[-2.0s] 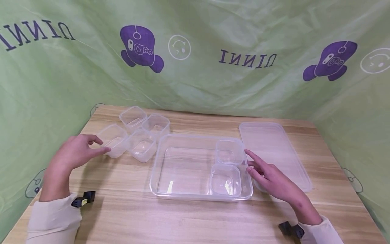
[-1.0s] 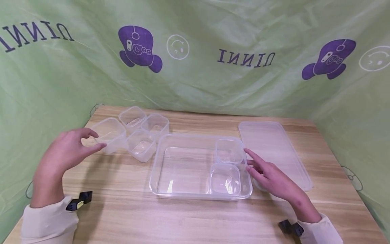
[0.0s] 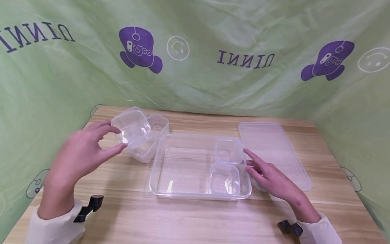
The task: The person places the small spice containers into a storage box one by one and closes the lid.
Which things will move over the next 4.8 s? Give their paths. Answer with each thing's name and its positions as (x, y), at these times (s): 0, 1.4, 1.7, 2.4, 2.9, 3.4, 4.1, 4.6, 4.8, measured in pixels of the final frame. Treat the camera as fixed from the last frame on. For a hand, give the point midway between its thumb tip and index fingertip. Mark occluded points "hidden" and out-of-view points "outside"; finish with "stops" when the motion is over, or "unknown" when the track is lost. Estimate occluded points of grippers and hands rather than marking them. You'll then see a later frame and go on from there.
small clear plastic container: (131, 129) (188, 165) (188, 170) (193, 179) (198, 179) (201, 179) stops
left hand: (120, 141) (174, 175) (175, 178) (182, 185) (185, 185) (189, 185) (191, 185) (190, 180) (186, 174)

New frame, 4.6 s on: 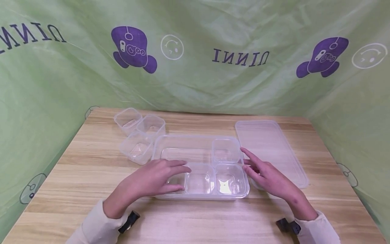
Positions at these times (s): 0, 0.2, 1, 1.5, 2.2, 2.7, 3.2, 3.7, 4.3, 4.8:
left hand: (187, 181) (183, 175) (148, 149) (137, 153) (132, 160) (132, 161) (131, 157) (130, 157) (128, 154) (127, 150)

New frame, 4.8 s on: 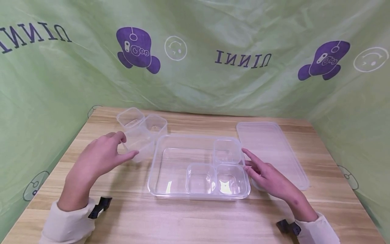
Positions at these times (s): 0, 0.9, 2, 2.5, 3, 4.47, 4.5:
small clear plastic container: (138, 144) (142, 129) (171, 135) (182, 139) (189, 142) (198, 150) (198, 150)
left hand: (129, 148) (131, 136) (160, 144) (170, 149) (177, 150) (188, 157) (188, 157)

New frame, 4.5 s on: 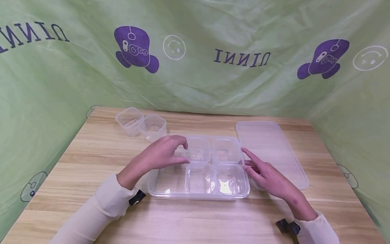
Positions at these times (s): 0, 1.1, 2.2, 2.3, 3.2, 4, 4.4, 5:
left hand: (187, 157) (191, 157) (184, 149) (183, 148) (155, 129) (146, 132) stops

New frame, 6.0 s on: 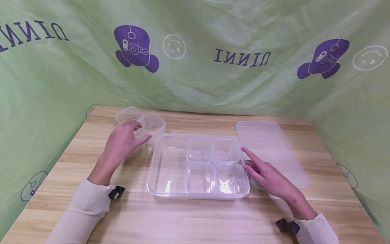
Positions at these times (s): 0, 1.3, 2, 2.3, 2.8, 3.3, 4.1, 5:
small clear plastic container: (151, 127) (152, 122) (158, 133) (160, 139) (166, 151) (169, 166) (168, 175) (168, 178)
left hand: (143, 132) (141, 130) (144, 143) (144, 148) (151, 159) (153, 171) (155, 182) (155, 183)

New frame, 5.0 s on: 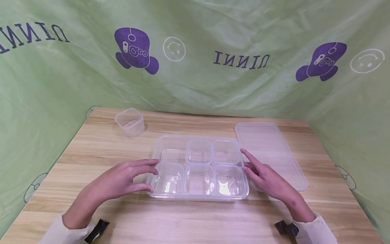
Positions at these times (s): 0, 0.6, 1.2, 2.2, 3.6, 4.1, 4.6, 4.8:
left hand: (154, 185) (153, 184) (152, 184) (154, 175) (127, 126) stops

